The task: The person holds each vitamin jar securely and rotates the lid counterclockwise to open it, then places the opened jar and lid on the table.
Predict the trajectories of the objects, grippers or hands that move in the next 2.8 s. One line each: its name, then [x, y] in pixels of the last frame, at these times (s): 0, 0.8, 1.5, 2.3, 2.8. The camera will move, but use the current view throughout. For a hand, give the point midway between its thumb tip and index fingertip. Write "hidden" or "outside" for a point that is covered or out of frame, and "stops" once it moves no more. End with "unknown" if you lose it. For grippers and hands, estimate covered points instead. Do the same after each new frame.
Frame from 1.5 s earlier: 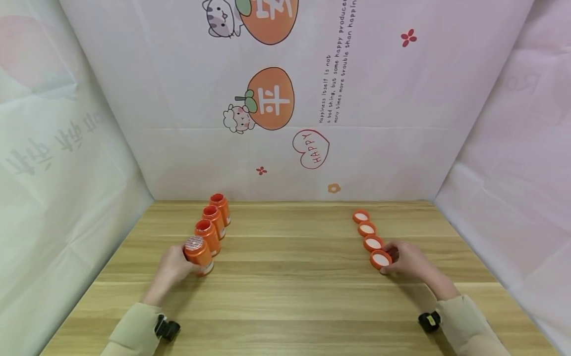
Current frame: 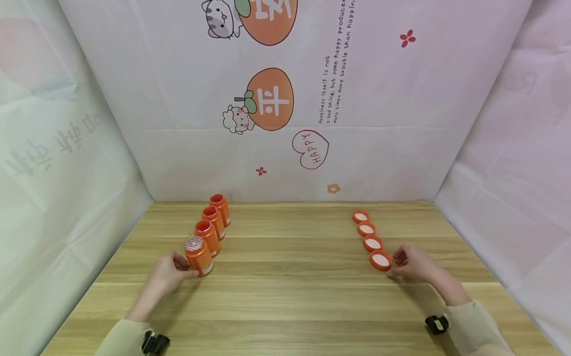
left hand: [197, 270] [212, 280] [234, 277] [256, 253] [269, 240]
right hand: [397, 267] [395, 279] [382, 278] [355, 261] [338, 244]

